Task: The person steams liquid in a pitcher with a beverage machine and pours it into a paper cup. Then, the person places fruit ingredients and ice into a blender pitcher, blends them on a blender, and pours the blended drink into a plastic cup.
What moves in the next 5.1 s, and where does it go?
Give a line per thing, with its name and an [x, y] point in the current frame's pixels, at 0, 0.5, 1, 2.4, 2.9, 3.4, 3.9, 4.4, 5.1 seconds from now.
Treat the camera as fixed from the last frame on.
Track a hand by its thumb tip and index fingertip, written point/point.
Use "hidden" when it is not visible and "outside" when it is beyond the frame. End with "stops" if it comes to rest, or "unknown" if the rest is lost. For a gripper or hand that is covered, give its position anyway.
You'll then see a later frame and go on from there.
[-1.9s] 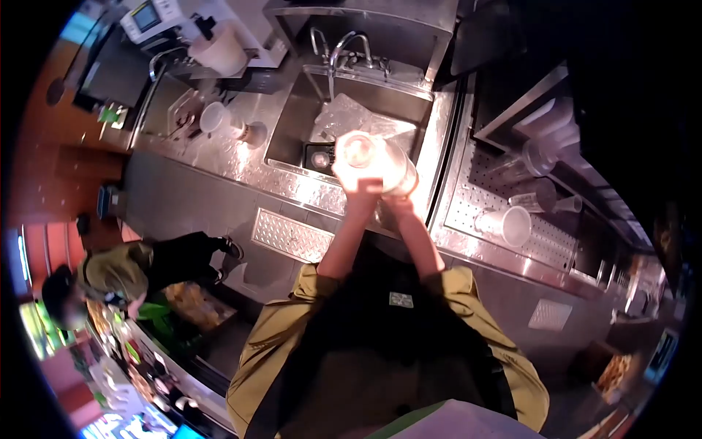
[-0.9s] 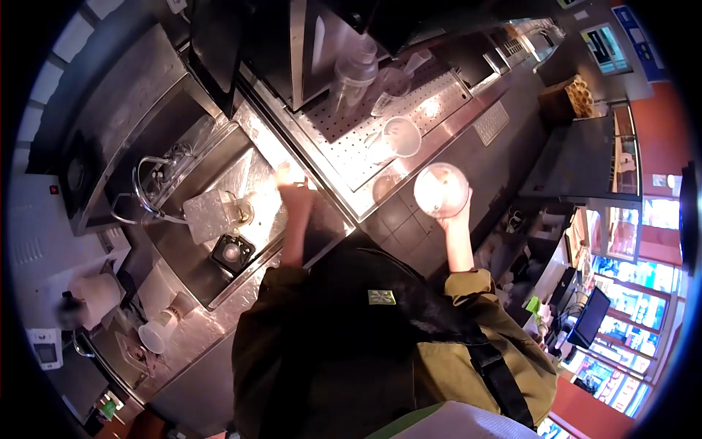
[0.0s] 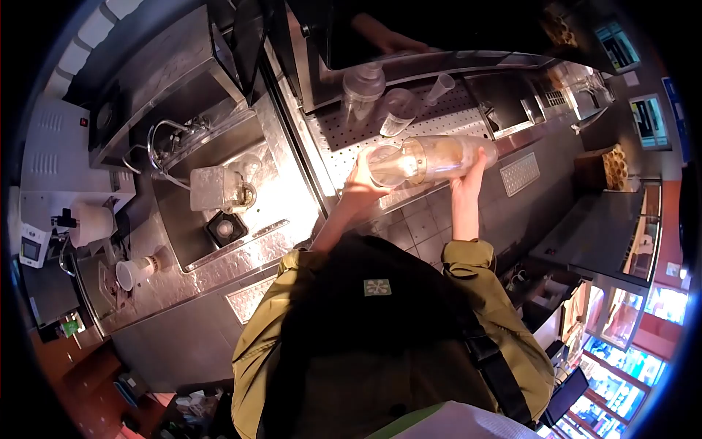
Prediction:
clear plastic shaker: [448, 157] [448, 152] [450, 148] [446, 164] [436, 187] [289, 284] [260, 400] [257, 418] [236, 204]
clear plastic drink cup: [385, 167] [382, 166] [383, 165] [393, 165] [355, 202] outside outside outside outside
left hand: [393, 186]/[375, 147] [388, 186]/[369, 148] [386, 184]/[366, 150] [386, 191]/[400, 144] [357, 214]/[360, 175] [277, 434]/[246, 433] outside outside outside
right hand: [481, 149]/[471, 144] [479, 141]/[473, 141] [481, 136]/[479, 137] [455, 165]/[437, 157] [451, 181]/[421, 187] [282, 287]/[284, 297] [253, 402]/[257, 400] [250, 416]/[244, 415] [243, 192]/[246, 194]

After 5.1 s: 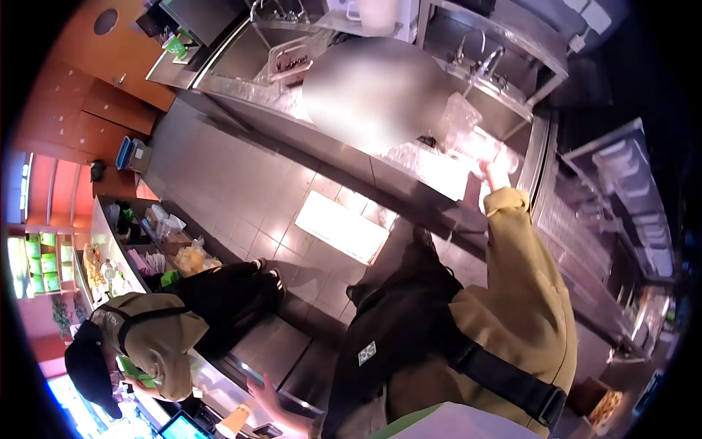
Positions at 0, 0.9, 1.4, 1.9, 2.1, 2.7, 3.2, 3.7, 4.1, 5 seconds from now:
clear square blender pitcher with orange fruit: hidden hidden [652, 297] [652, 297] [653, 298] [644, 320] [622, 273] [616, 262] [609, 277] [615, 276]
left hand: [267, 375]/[248, 376] [548, 244]/[552, 227] [630, 341]/[632, 338] [651, 325]/[651, 320] [651, 322]/[651, 316] [642, 333]/[643, 331] [622, 308]/[623, 311] [621, 290]/[619, 292] [620, 297]/[619, 297] [624, 300]/[622, 302]
right hand: [506, 149]/[495, 152] [590, 242]/[586, 233] [603, 374]/[602, 371] [597, 395]/[596, 392] [599, 390]/[598, 388] [641, 331]/[640, 331] [603, 270]/[602, 267] [614, 262]/[614, 262] [593, 254]/[593, 253] [655, 269]/[652, 265]

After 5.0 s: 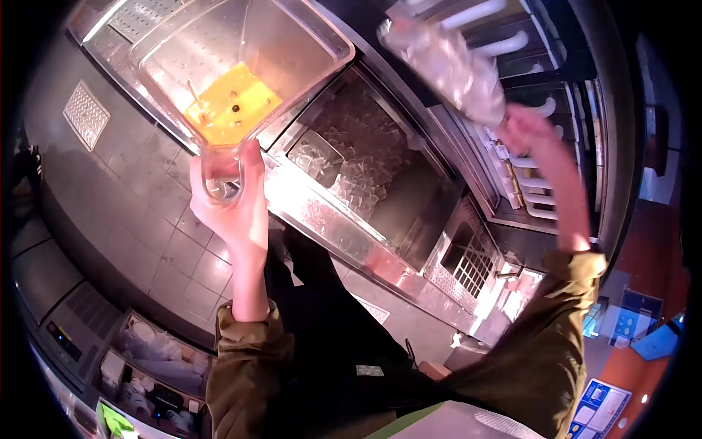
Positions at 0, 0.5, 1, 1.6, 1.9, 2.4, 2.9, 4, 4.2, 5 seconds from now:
clear square blender pitcher with orange fruit: [239, 75] [243, 98] [241, 110] [248, 103] [252, 99] [247, 103] hidden [241, 86] [221, 54] [202, 52]
left hand: [252, 144]/[238, 153] [218, 108]/[209, 134] [239, 89]/[221, 81] [232, 89]/[216, 82] [227, 90]/[207, 83] [210, 89]/[174, 84] [224, 99]/[214, 105] [229, 91]/[207, 107] [222, 106]/[204, 116] [146, 136]/[132, 129]
right hand: [499, 116]/[485, 112] [471, 149]/[460, 148] [350, 146]/[351, 144] [391, 164]/[387, 167] [450, 133]/[440, 129] [497, 70]/[479, 74] [375, 148]/[378, 152] [391, 174]/[387, 179] [423, 174]/[416, 178] [395, 164]/[395, 166]

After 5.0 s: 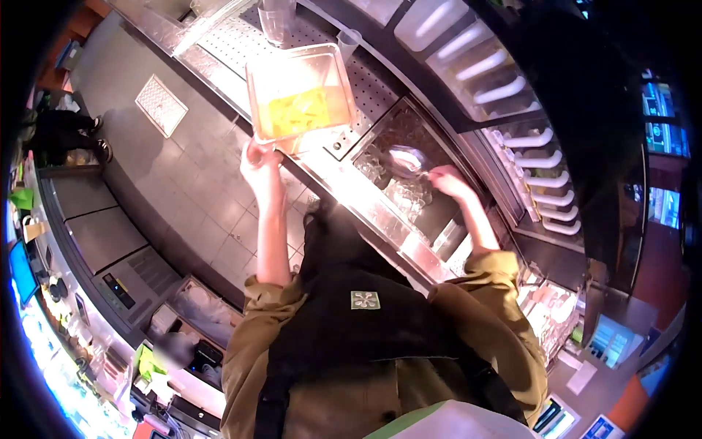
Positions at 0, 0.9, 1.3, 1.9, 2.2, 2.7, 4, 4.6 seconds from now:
clear square blender pitcher with orange fruit: [301, 97] [144, 169] [81, 124] [72, 50] [98, 16] outside hidden hidden
left hand: [275, 149]/[267, 145] [125, 216]/[112, 206] [64, 162]/[59, 156] unknown
right hand: [429, 176]/[429, 178] [407, 141]/[421, 141] [307, 108]/[317, 115] unknown

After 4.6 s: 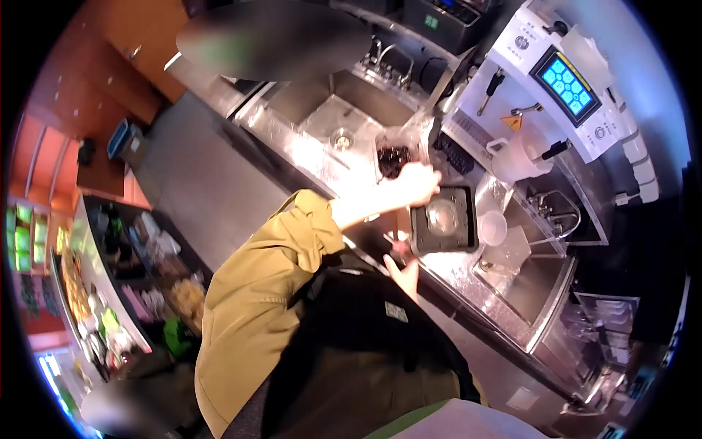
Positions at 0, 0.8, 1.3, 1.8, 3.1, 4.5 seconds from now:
clear square blender pitcher with orange fruit: [439, 223] [428, 53] outside outside stops
black square blender lid: [443, 218] [461, 40] hidden hidden hidden hidden
clear square tub of dark toppings: [397, 155] [397, 155] [397, 155] [397, 155] [402, 156] [565, 340]
left hand: [437, 193]/[430, 183] outside unknown
right hand: [386, 258]/[396, 247] [424, 61]/[452, 78] unknown

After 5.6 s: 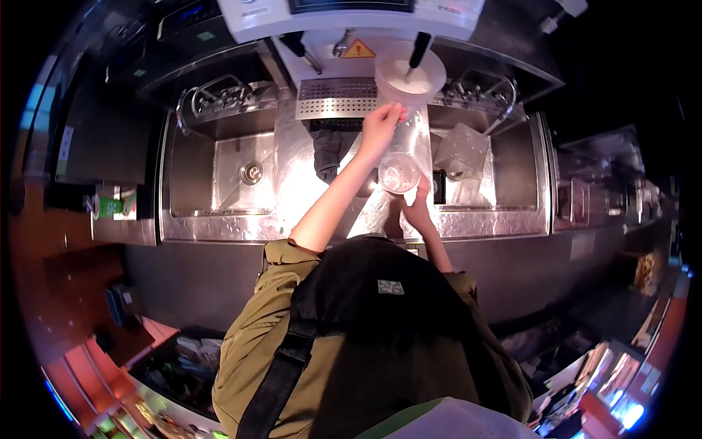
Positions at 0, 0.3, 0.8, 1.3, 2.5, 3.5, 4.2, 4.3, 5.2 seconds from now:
translucent steaming pitcher with handle: [409, 77] [409, 77] [409, 77] [403, 88] [404, 80] [438, 91] [454, 109] [451, 116] [528, 178]
green paper cup: [109, 205] [109, 205] [109, 205] [109, 205] [125, 224] [293, 265] [342, 242] [355, 243] [473, 184]
left hand: [400, 107]/[406, 113] [389, 110]/[391, 116] [314, 156]/[320, 153] [193, 217]/[194, 213] [134, 227]/[116, 226] [333, 272]/[307, 256] [376, 258]/[350, 232] [387, 260]/[362, 232] [484, 202]/[469, 173]
right hand: [405, 190]/[416, 167] [418, 115]/[404, 113] [426, 104]/[423, 114] [434, 92]/[430, 97] [453, 91]/[452, 88] [468, 93]/[450, 100] [477, 113]/[474, 126] [472, 121]/[468, 133] [541, 188]/[536, 189]

